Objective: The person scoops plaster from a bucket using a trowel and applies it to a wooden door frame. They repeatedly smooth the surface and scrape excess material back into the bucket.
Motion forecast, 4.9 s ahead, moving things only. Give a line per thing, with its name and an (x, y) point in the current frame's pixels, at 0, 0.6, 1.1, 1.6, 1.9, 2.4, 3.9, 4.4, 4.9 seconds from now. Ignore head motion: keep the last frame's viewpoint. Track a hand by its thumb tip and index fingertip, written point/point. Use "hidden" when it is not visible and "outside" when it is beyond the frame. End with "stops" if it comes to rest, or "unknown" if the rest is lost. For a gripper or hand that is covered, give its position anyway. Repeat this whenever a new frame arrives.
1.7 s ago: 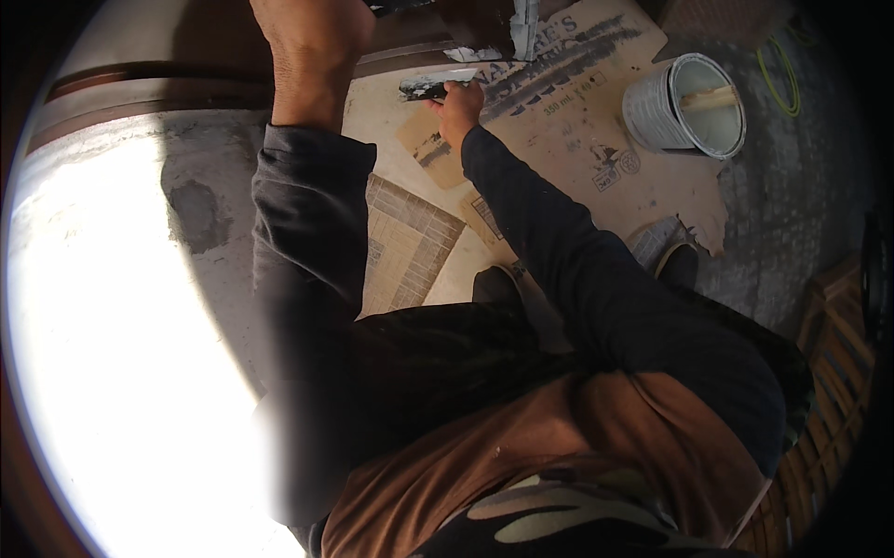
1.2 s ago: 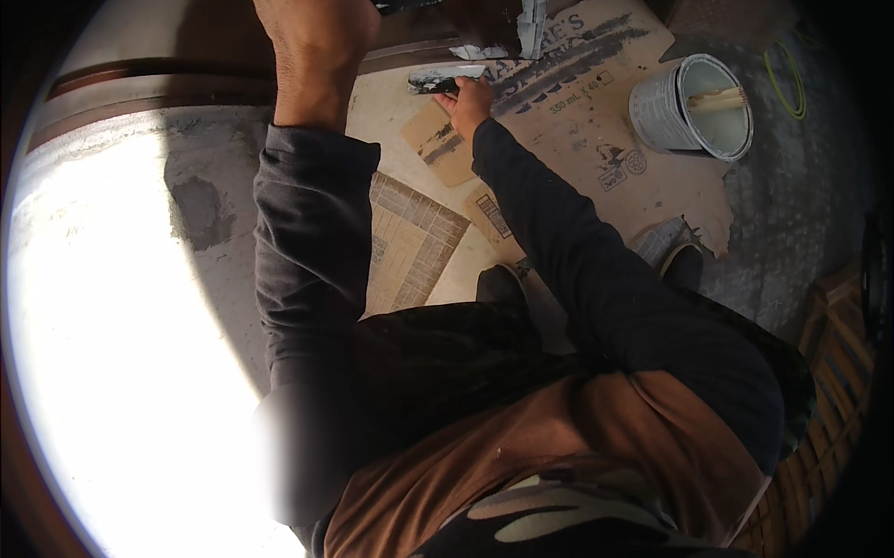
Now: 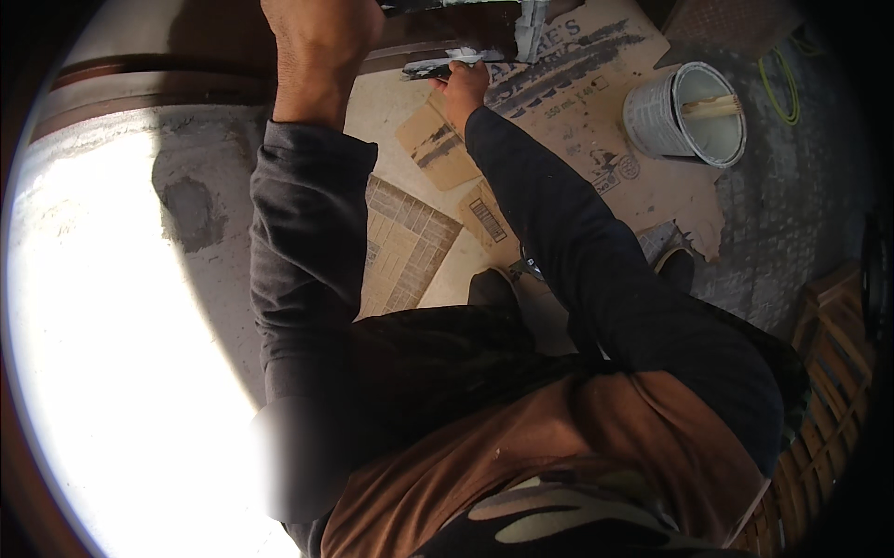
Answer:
large square metal plaster plate: (433, 4) outside (286, 38) (305, 57) (305, 49) (283, 60) (385, 24) (257, 20) hidden
small rectangular metal scraper: (436, 67) (434, 106) (440, 95) (440, 57) (429, 83) (444, 110) (495, 24) (532, 39) (636, 3)
right hand: (452, 63)/(456, 57) (462, 96)/(462, 91) (463, 96)/(462, 93) (469, 59)/(469, 59) (458, 78)/(457, 77) (473, 101)/(473, 99) (543, 74)/(487, 26) (574, 107)/(493, 107) (662, 1)/outside

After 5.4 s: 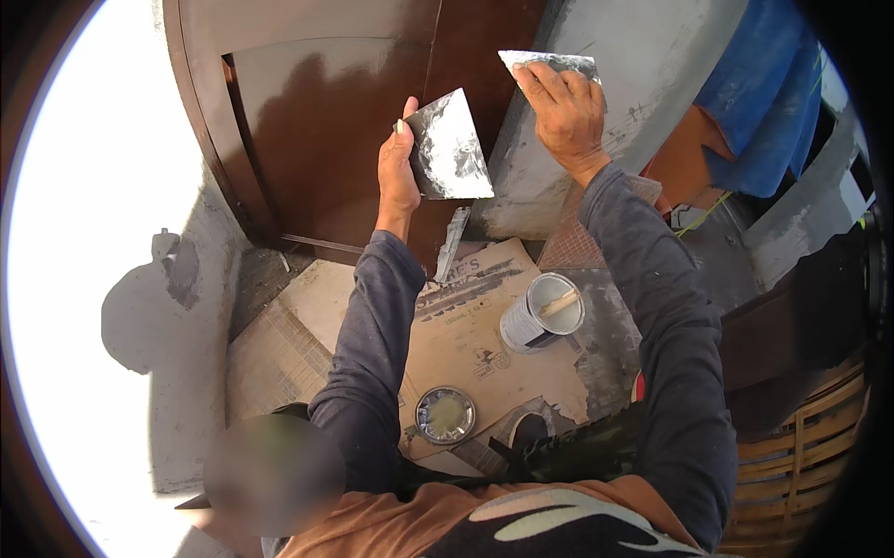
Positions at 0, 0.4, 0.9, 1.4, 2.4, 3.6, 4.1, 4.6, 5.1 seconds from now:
large square metal plaster plate: (446, 148) (437, 142) (433, 144) (435, 145) (435, 145) (437, 141) (436, 140) (414, 160) (431, 200)
small rectangular metal scraper: (553, 71) (564, 84) (557, 70) (550, 97) (534, 122) (525, 148) (531, 133) (512, 166) (518, 185)
left hand: (398, 121)/(418, 104) (390, 112)/(420, 115) (391, 107)/(419, 116) (393, 105)/(418, 116) (392, 104)/(418, 112) (395, 100)/(419, 111) (392, 101)/(415, 111) (383, 146)/(399, 142) (406, 187)/(407, 175)
right hand: (539, 86)/(521, 68) (543, 92)/(529, 73) (546, 114)/(523, 102) (537, 119)/(516, 106) (523, 144)/(504, 130) (513, 170)/(496, 156) (520, 150)/(501, 135) (526, 191)/(505, 170) (537, 198)/(515, 177)

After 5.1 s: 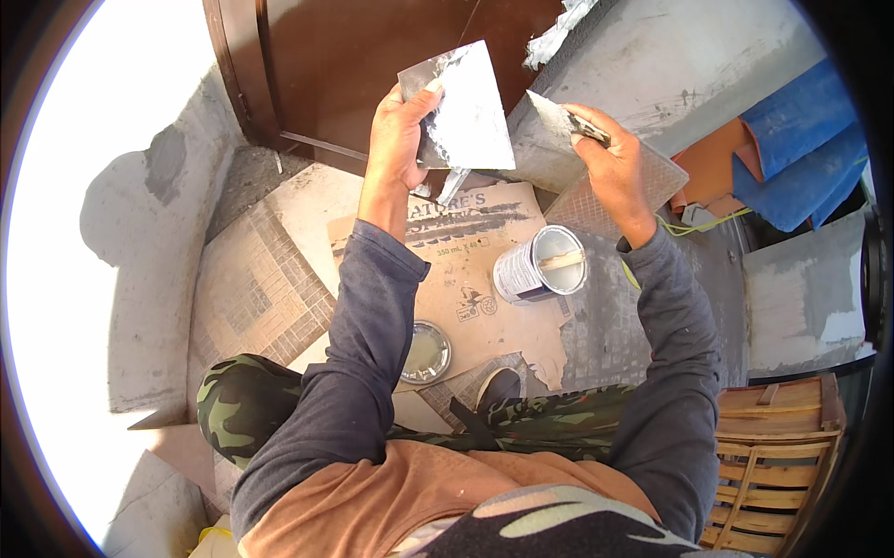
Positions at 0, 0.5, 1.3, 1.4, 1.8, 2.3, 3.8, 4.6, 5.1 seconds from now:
large square metal plaster plate: (460, 110) (463, 116) (470, 82) (468, 82) (466, 82) (466, 83) (465, 83) (462, 83) (436, 77)
small rectangular metal scraper: (563, 120) (563, 134) (580, 68) (592, 66) (577, 88) (589, 78) (610, 60) (645, 28) (586, 76)
left hand: (434, 89)/(438, 78) (449, 92)/(451, 85) (424, 52)/(453, 59) (425, 52)/(452, 58) (426, 51)/(453, 58) (425, 52)/(453, 58) (424, 53)/(453, 60) (417, 51)/(448, 59) (388, 56)/(427, 50)
right hand: (580, 140)/(562, 110) (577, 165)/(548, 141) (563, 83)/(544, 60) (569, 77)/(556, 52) (558, 95)/(544, 71) (563, 88)/(555, 64) (582, 74)/(568, 52) (624, 51)/(602, 27) (615, 95)/(593, 69)

